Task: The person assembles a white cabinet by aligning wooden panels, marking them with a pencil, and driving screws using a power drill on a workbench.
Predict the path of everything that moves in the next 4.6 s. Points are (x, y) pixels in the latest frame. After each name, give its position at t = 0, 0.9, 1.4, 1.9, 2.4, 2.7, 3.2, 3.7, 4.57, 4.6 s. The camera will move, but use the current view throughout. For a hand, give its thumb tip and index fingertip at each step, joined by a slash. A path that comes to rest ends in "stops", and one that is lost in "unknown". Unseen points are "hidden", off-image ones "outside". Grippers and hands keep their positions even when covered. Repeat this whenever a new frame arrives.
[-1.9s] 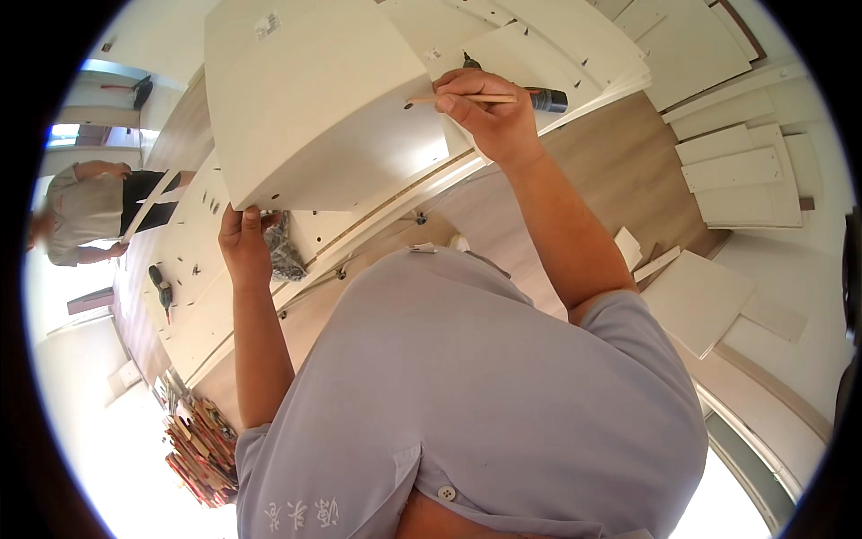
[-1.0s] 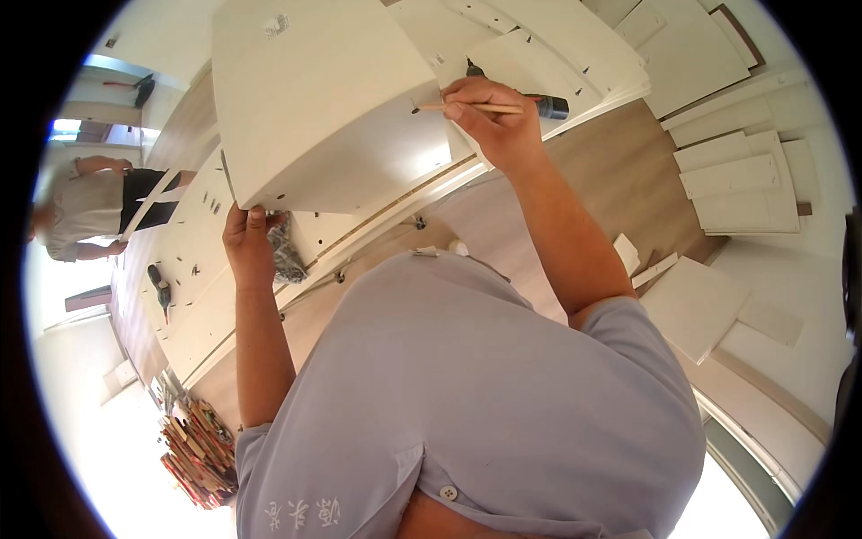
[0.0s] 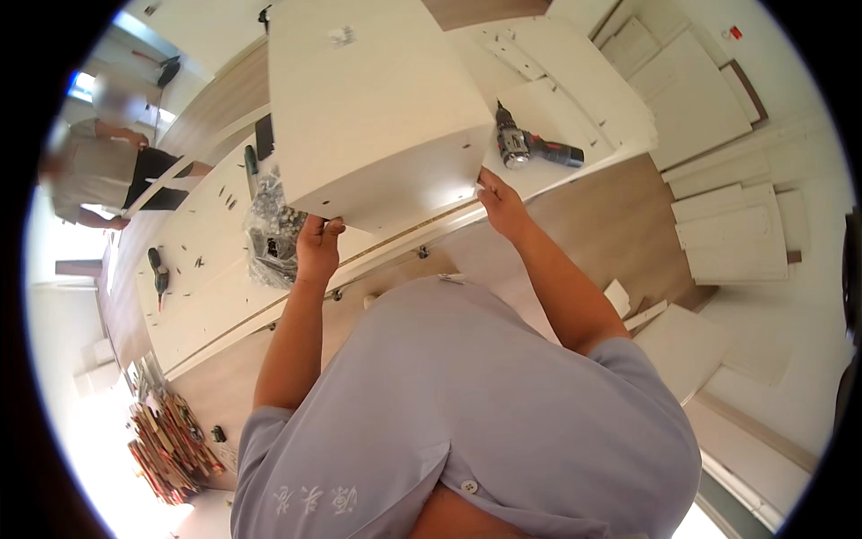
wooden pencil: (481, 186) (508, 124) (505, 105) (528, 98) (560, 125) (484, 87) (412, 104) (434, 107) (440, 104) (444, 103)
white panel with sticker label: (370, 88) (359, 58) (349, 45) (314, 14) (203, 174) (175, 227) (169, 257) (183, 249) (212, 225) (217, 223)
left hand: (334, 220)/(336, 209) (274, 177)/(314, 161) (297, 151)/(316, 133) (274, 168)/(291, 135) (210, 316)/(215, 272) (197, 330)/(195, 305) (175, 323)/(178, 311) (180, 307)/(183, 301) (259, 284)/(236, 244) (262, 284)/(239, 243)
right hand: (481, 192)/(472, 166) (506, 130)/(496, 124) (486, 109)/(481, 89) (497, 104)/(492, 79) (589, 83)/(533, 85) (500, 67)/(477, 73) (398, 100)/(403, 92) (415, 98)/(424, 95) (425, 98)/(432, 92) (425, 99)/(432, 93)

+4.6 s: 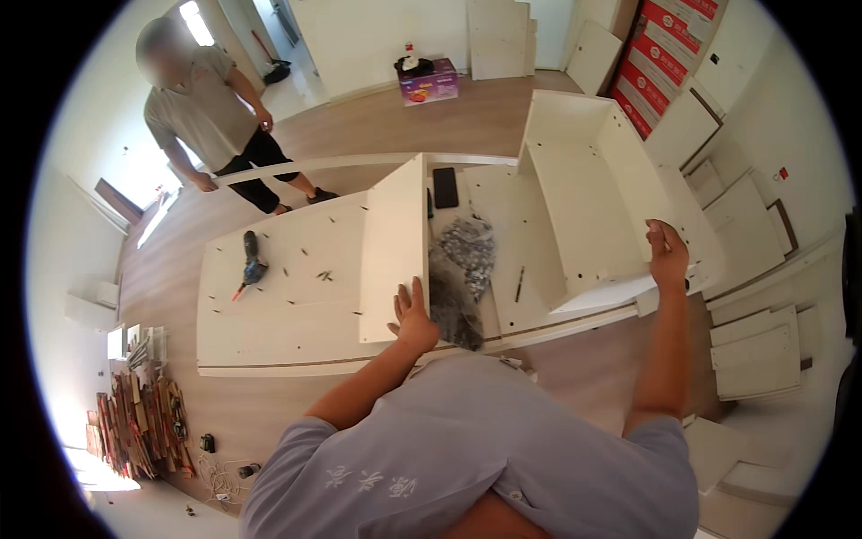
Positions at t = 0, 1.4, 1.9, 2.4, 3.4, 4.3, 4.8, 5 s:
wooden pencil: (661, 234) (697, 242) (701, 257) (695, 257) (696, 262) (702, 270) (671, 263) (658, 270)
left hand: (428, 327)/(414, 279) (414, 334)/(394, 304) (517, 270)/(506, 254) (574, 268)/(575, 270) (577, 288)/(570, 280) (576, 289)/(571, 279) (576, 295)/(574, 286) (582, 294)/(580, 284)
right hand: (653, 228)/(652, 224) (697, 236)/(692, 234) (701, 253)/(697, 251) (696, 254)/(692, 252) (695, 258)/(691, 258) (700, 265)/(697, 264) (672, 264)/(667, 262) (657, 273)/(650, 270)

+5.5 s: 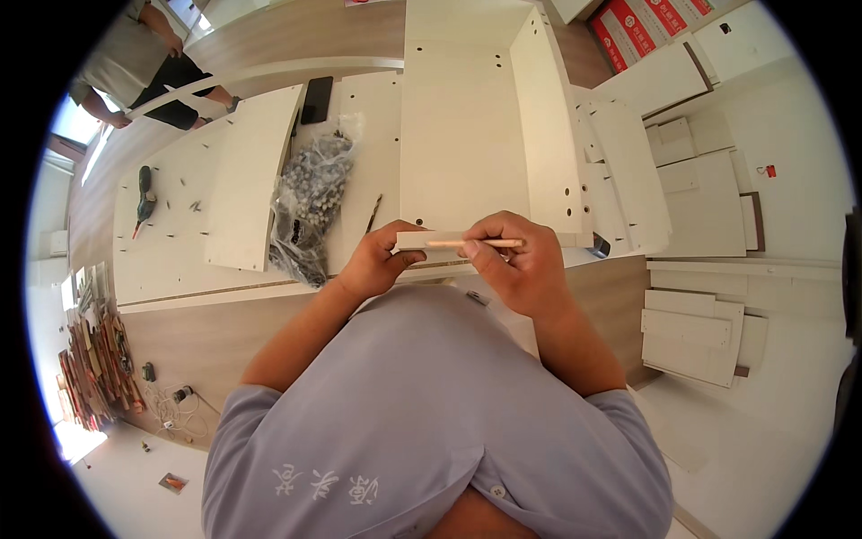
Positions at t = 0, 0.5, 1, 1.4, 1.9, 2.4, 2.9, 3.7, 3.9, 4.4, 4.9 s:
wooden pencil: (474, 244) (471, 222) (471, 211) (472, 214) (650, 202) (604, 204) (622, 224) stops
gray and blue cordless drill: (599, 245) (599, 245) (599, 245) (599, 245) (599, 245) (599, 245) (614, 227) (749, 286) (750, 287) (764, 301) (730, 261)
short drill bit with collar: (566, 176) (566, 176) (566, 176) (566, 176) (566, 176) (566, 176) (578, 172) (595, 237) (593, 237) (599, 239) hidden
left hand: (420, 257)/(425, 237) (420, 261)/(430, 237) (418, 262)/(430, 240) (418, 262)/(429, 239) (405, 258)/(418, 239) (388, 256)/(392, 239) (394, 252)/(394, 241) (396, 246)/(396, 240) (395, 247)/(394, 239) (393, 243)/(394, 237) (432, 208)/(410, 120)
right hand: (471, 246)/(471, 247) (472, 244)/(471, 244) (471, 238)/(470, 236) (468, 244)/(468, 243) (632, 216)/(632, 207) (577, 227)/(578, 212) (593, 243)/(598, 215) (690, 266)/(686, 220) (689, 267)/(684, 211) (695, 250)/(684, 217) (709, 253)/(707, 244)

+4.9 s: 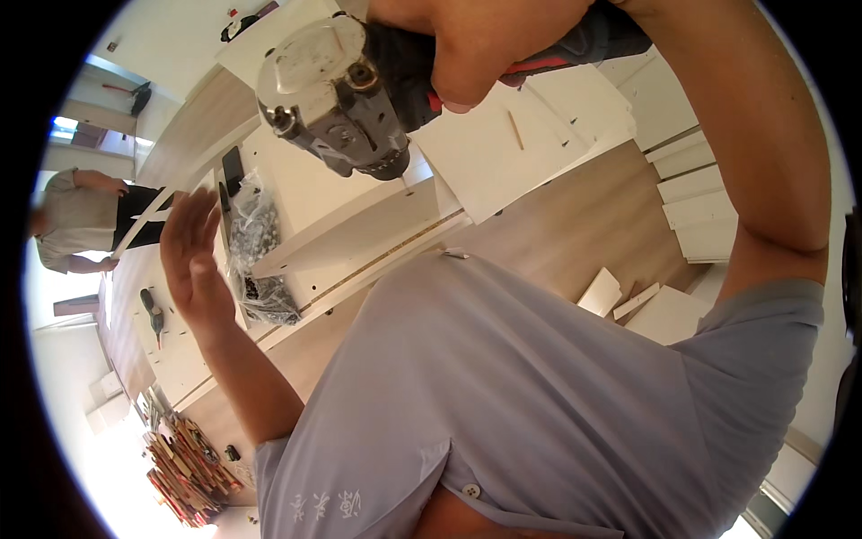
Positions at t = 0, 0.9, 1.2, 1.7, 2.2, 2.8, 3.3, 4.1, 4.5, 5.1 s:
gray and blue cordless drill: (353, 94) (363, 103) (360, 107) (362, 102) (359, 105) (352, 121) (343, 113) (340, 120) (333, 117) (302, 125)
left hand: (218, 253)/(202, 193) (377, 171)/(387, 160) (378, 172)/(386, 163) (276, 185)/outside (316, 177)/(340, 31) (329, 195)/(357, 41) (327, 177)/(356, 47) (377, 205)/(388, 65) (387, 186)/(385, 70) (380, 170)/(379, 66)
right hand: (485, 93)/(504, 82) (475, 92)/(496, 80) (475, 95)/(495, 80) (470, 93)/(493, 75) (471, 98)/(501, 79) (486, 99)/(503, 95) (474, 98)/(493, 94) (480, 118)/(497, 112) (478, 116)/(495, 113) (487, 128)/(476, 100)

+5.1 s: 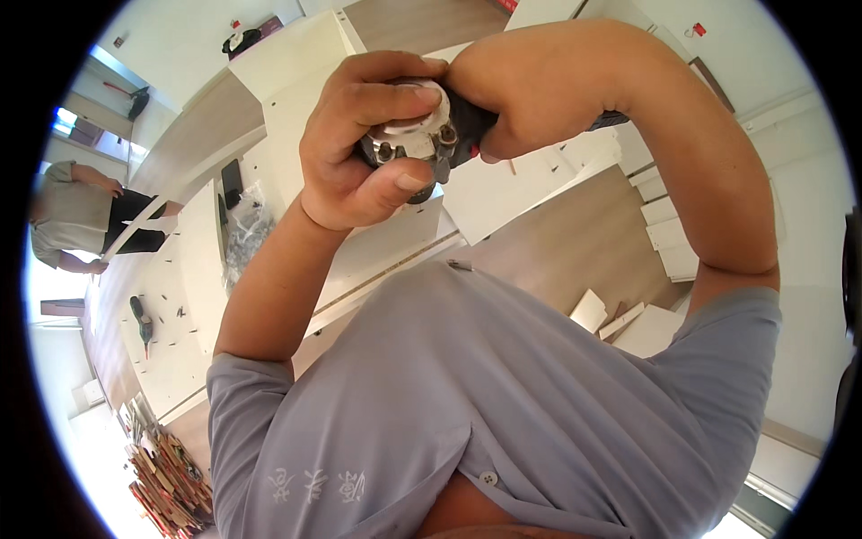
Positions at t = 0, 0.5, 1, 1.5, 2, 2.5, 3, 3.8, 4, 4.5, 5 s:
gray and blue cordless drill: (420, 135) (550, 50) (537, 108) (311, 176) (303, 170) (216, 217) (222, 225) (216, 243) (214, 253) (203, 251) (223, 246)
short drill bit with collar: hidden (415, 116) (402, 182) (272, 268) (273, 267) hidden hidden hidden hidden hidden hidden
left hand: (427, 182)/(426, 93) (406, 239)/(404, 174) (345, 316)/(333, 300) (316, 278)/(294, 260) (322, 276)/(299, 258) (320, 277)/(296, 260) (186, 327)/(165, 279) (205, 291)/(191, 210) (201, 304)/(193, 221) (213, 296)/(206, 227) (221, 311)/(212, 235)
right hand: (507, 154)/(496, 129) (594, 101)/(567, 48) (577, 156)/(540, 84) (368, 198)/(319, 164) (363, 194)/(306, 156) (269, 224)/(214, 200) (256, 233)/(234, 209) (246, 235)/(263, 207) (234, 236)/(253, 210) (235, 238)/(259, 222) (280, 227)/(278, 205)

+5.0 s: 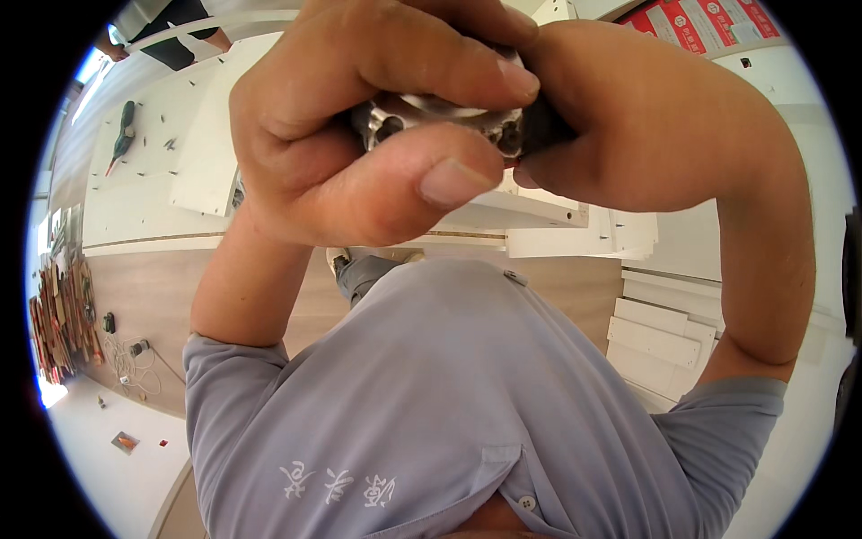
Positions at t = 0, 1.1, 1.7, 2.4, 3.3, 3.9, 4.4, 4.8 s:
gray and blue cordless drill: (458, 119) (518, 108) (676, 249) (464, 345) (291, 335) (350, 318) (400, 352) (422, 340)
short drill bit with collar: hidden (428, 200) (621, 177) (364, 202) (262, 214) (326, 176) (351, 168) (349, 155)
left hand: (453, 218)/(498, 101) (548, 91)/(557, 11) (377, 271)/(382, 249) (388, 179)/(405, 249) (264, 186)/(263, 228) (336, 179)/(328, 184) (352, 185)/(345, 172) (351, 173)/(351, 178)
right hand: (550, 169)/(527, 134) (586, 146)/(563, 98) (669, 288)/(652, 238) (453, 319)/(463, 275) (317, 332)/(317, 289) (342, 335)/(359, 296) (385, 366)/(414, 336) (408, 355)/(434, 321)

